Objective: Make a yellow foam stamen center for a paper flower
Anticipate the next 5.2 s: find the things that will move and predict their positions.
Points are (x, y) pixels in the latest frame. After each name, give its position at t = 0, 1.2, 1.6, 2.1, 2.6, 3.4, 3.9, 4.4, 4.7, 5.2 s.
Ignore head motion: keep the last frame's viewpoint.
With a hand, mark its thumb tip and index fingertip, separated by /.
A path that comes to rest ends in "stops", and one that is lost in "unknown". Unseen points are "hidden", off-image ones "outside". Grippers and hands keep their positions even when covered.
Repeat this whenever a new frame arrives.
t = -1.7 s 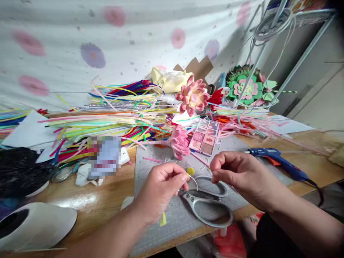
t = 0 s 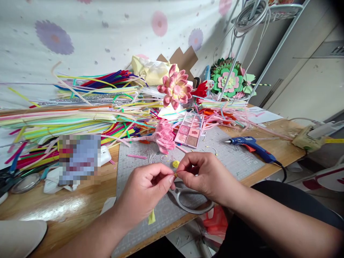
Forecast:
yellow foam strip: (153, 213) (155, 212) (154, 212) (156, 213) (159, 217) (157, 208) (157, 213) (152, 197) (152, 195) (148, 197)
thin white stamen string: (176, 177) (178, 187) (180, 184) (186, 189) (183, 192) (184, 187) (180, 185) (176, 169) (176, 169) (170, 164)
blue hot glue gun: (252, 145) (252, 145) (252, 145) (252, 145) (252, 145) (252, 145) (252, 145) (250, 144) (251, 144) (243, 147)
left hand: (173, 177)/(176, 182) (175, 179)/(177, 187) (175, 177)/(176, 187) (176, 178)/(176, 189) (177, 185)/(178, 192) (176, 179)/(177, 187) (178, 182)/(179, 190) (173, 169)/(173, 178) (173, 168)/(172, 172) (169, 164)/(168, 168)
right hand: (179, 177)/(178, 179) (173, 179)/(180, 179) (174, 179)/(172, 181) (178, 178)/(176, 179) (176, 192)/(185, 185) (179, 181)/(178, 179) (177, 184)/(182, 176) (254, 143)/(258, 148) (251, 149)/(253, 150) (229, 159)/(228, 153)

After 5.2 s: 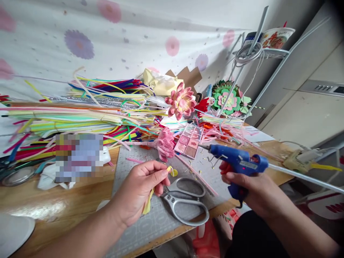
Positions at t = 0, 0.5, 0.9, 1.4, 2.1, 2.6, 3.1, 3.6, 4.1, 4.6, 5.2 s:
yellow foam strip: (149, 201) (149, 199) (151, 201) (152, 202) (152, 199) (155, 207) (158, 210) (158, 211) (182, 190) (156, 208) (152, 214)
thin white stamen string: (172, 171) (174, 170) (175, 171) (176, 172) (175, 175) (180, 182) (180, 191) (184, 196) (180, 201) (180, 192) (178, 191)
blue hot glue gun: (239, 162) (219, 187) (219, 190) (219, 190) (242, 155) (239, 162) stops
left hand: (171, 171)/(169, 174) (169, 170)/(168, 170) (169, 172)/(170, 174) (168, 173)/(170, 175) (172, 173)/(170, 175) (175, 180)/(175, 183) (176, 184)/(176, 189) (177, 185)/(177, 189) (179, 190)/(183, 196) (177, 182)/(178, 187) (175, 185)/(176, 190)
right hand: (226, 172)/(225, 167) (205, 191)/(209, 196) (210, 195)/(210, 197) (212, 195)/(213, 199) (232, 156)/(236, 159) (203, 176)/(193, 171) (179, 184)/(173, 186) (175, 190)/(181, 188) (175, 199)/(184, 190) (183, 200)/(180, 184) (182, 184)/(178, 187)

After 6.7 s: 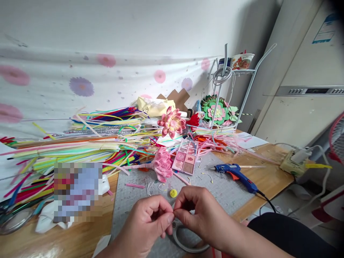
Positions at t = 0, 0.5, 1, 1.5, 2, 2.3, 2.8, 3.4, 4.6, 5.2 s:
yellow foam strip: (151, 244) (149, 240) (170, 230) (144, 248) (103, 252) (105, 247) (110, 238) (110, 238) (110, 238) (130, 235)
thin white stamen string: (174, 204) (183, 201) (172, 203) (168, 201) (189, 210) (183, 230) (195, 255) (150, 184) (113, 180) (133, 197)
left hand: (177, 215)/(172, 223) (172, 201)/(173, 201) (179, 215)/(175, 220) (174, 203)/(170, 207) (128, 198)/(130, 199) (153, 212)/(157, 198) outside (151, 186)/(149, 192) (115, 190)/(111, 193) (135, 196)/(129, 206)
right hand: (177, 215)/(175, 218) (189, 192)/(192, 193) (171, 207)/(177, 207) (165, 210)/(172, 216) (192, 213)/(196, 215) (193, 239)/(195, 244) (204, 251)/outside (189, 199)/(182, 200) (148, 197)/(139, 200) (148, 197)/(147, 196)

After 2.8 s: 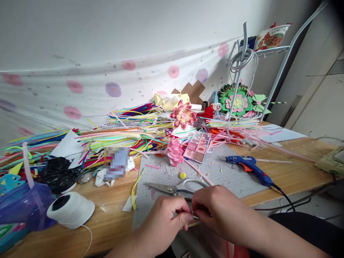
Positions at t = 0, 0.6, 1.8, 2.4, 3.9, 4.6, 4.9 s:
yellow foam strip: (134, 189) (134, 189) (134, 189) (146, 189) (174, 186) (180, 176) (166, 199)
thin white stamen string: (192, 214) (161, 161) (136, 156) (149, 168) hidden (187, 179) (185, 180)
left hand: (191, 216)/(191, 227) (161, 162)/(160, 166) (137, 163)/(135, 165) (149, 167)/(146, 173) (186, 176)/(186, 178) (184, 180)/(185, 179) (185, 180)/(183, 181)
right hand: (200, 213)/(201, 218) (193, 177)/(187, 177) (161, 172)/(154, 174) (159, 170)/(159, 171) (220, 163)/(219, 168) (179, 172)/(186, 178) (187, 173)/(188, 179)

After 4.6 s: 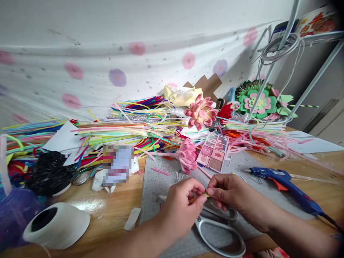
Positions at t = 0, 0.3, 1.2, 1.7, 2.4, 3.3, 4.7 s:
yellow foam strip: (204, 196) (188, 231) (190, 220) (191, 223) (190, 221) (191, 219) (191, 217)
thin white stamen string: (210, 198) (208, 199) (217, 188) (219, 189) (207, 185) (208, 186) (220, 190)
blue hot glue gun: (279, 181) (279, 181) (279, 181) (275, 186) (262, 202) (261, 205) (278, 174)
left hand: (205, 198)/(206, 197) (209, 200)/(204, 201) (202, 183)/(199, 189) (202, 181)/(199, 187) (199, 183)/(199, 189) (199, 184)/(202, 184) (204, 185)/(204, 190)
right hand: (200, 188)/(208, 196) (209, 189)/(209, 197) unknown

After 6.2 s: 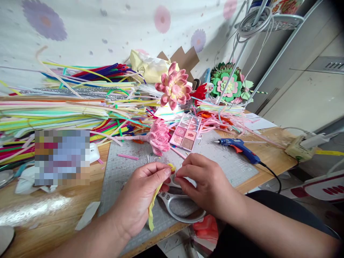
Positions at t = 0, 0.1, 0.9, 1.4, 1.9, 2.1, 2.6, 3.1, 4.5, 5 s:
yellow foam strip: (153, 201) (153, 201) (153, 201) (154, 202) (153, 202) (153, 203) (151, 220) (152, 224) (153, 220) (155, 221)
thin white stamen string: (175, 173) (175, 173) (178, 172) (177, 174) (178, 180) (178, 179) (176, 178) (178, 181) (176, 185) (178, 187)
left hand: (173, 170)/(173, 172) (174, 170)/(173, 172) (173, 171)/(173, 175) (176, 173)/(175, 175) (175, 176)/(176, 178) (175, 175)/(176, 178) (174, 173)/(173, 180) (176, 178)/(177, 185) (174, 176)/(174, 183) (175, 174)/(176, 184)
right hand: (178, 178)/(176, 181) (178, 178)/(176, 181) (183, 175)/(182, 181) (177, 177)/(178, 180) (183, 171)/(181, 173) (179, 178)/(179, 178) (179, 179)/(180, 180) (183, 176)/(181, 179) (183, 184)/(177, 181) (177, 179)/(175, 180)

